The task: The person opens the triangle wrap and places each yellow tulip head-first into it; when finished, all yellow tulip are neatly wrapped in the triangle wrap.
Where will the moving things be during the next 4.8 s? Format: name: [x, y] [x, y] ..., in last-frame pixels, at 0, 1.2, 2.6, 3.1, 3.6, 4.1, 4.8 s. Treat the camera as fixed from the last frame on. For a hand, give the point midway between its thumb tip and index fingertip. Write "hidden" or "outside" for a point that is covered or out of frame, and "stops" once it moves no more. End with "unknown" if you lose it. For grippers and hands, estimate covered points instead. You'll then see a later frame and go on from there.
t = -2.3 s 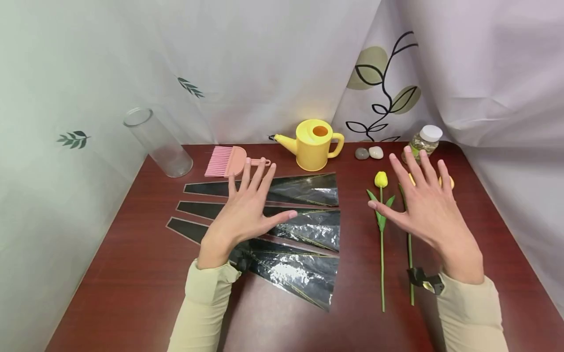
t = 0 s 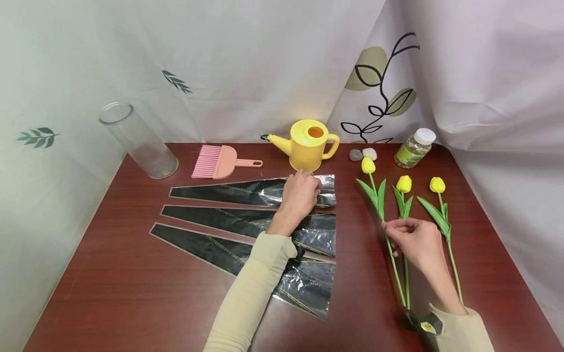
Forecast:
yellow tulip: [383, 223] [408, 192] [331, 198] [331, 197] [331, 197] [331, 196] [302, 199]
right hand: [384, 228] [396, 191] [370, 193] [371, 190] [365, 196] [366, 194] [333, 197]

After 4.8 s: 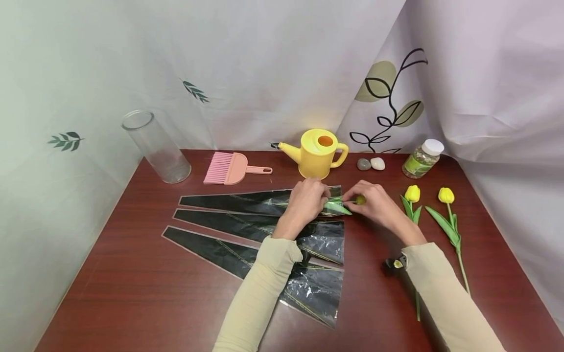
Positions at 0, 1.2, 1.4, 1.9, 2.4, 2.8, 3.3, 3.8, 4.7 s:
yellow tulip: [311, 205] [306, 204] [307, 205] [307, 205] [306, 203] [290, 201] [279, 202] stops
left hand: [326, 199] [325, 199] [325, 199] [325, 199] [324, 197] [326, 196] [325, 196] [325, 195] [284, 204]
right hand: [342, 203] [354, 199] [363, 202] [364, 206] [363, 204] [347, 201] [337, 201] [339, 200] [390, 202]

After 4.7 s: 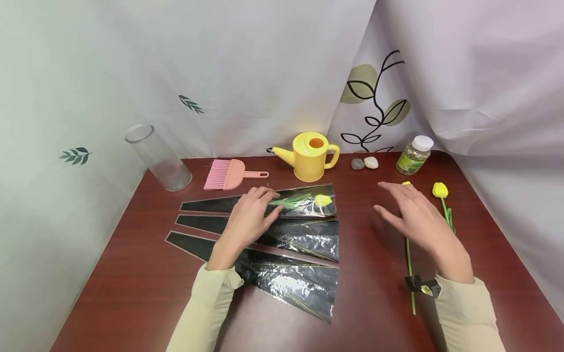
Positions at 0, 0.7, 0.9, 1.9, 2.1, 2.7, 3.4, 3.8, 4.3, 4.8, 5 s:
yellow tulip: [407, 238] [407, 238] [407, 238] [406, 233] [405, 228] [396, 222] [422, 215] [397, 223] [354, 231] [340, 234] [339, 233]
left hand: [276, 204] [324, 238] [329, 243] [329, 243] [329, 240] [328, 236] stops
right hand: [377, 197] [419, 209] [419, 216] [407, 238] [406, 233] [396, 227] [419, 217] [392, 226] [349, 234] [338, 238] [347, 238]

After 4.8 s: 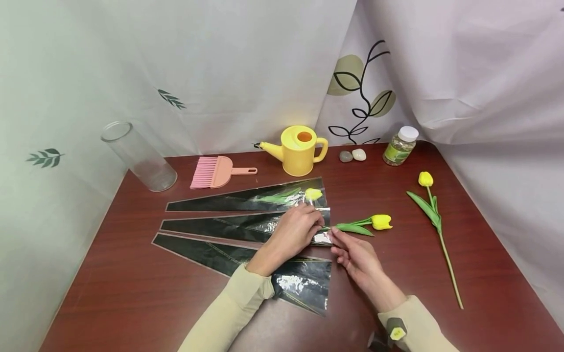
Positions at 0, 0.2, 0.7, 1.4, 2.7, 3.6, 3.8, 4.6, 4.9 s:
yellow tulip: [331, 228] [331, 227] [329, 228] [328, 228] [307, 231] [291, 230] stops
right hand: [330, 232] [339, 232] [363, 226] [366, 227] [344, 231] [325, 232] [328, 231] [351, 234] [350, 235]

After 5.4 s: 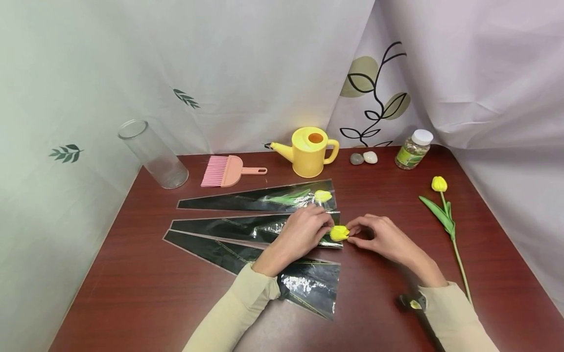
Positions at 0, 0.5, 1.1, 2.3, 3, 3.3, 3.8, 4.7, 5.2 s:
yellow tulip: [285, 232] [275, 233] stops
yellow tulip: [453, 238] [453, 238] [453, 238] [453, 238] [455, 241] [457, 241] [456, 240] [451, 247] [413, 269]
left hand: [329, 230] [330, 230] [330, 230] [330, 285] [326, 289] [325, 286] [326, 283] [329, 278] [330, 275]
right hand: [346, 238] [337, 240] [349, 236] [464, 251] [460, 250] [462, 250] [461, 249] [445, 254] [405, 275]

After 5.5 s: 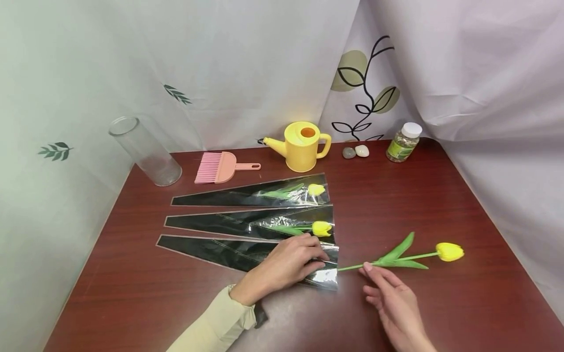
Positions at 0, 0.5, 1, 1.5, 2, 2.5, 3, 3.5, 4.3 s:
yellow tulip: [372, 264] [345, 268] [340, 267] [340, 268] [340, 267] [338, 268] [312, 269] [297, 270] [299, 270]
right hand: [365, 269] [339, 276] [379, 268] [388, 268] [387, 270] [386, 273] [353, 279] [337, 280] [344, 278]

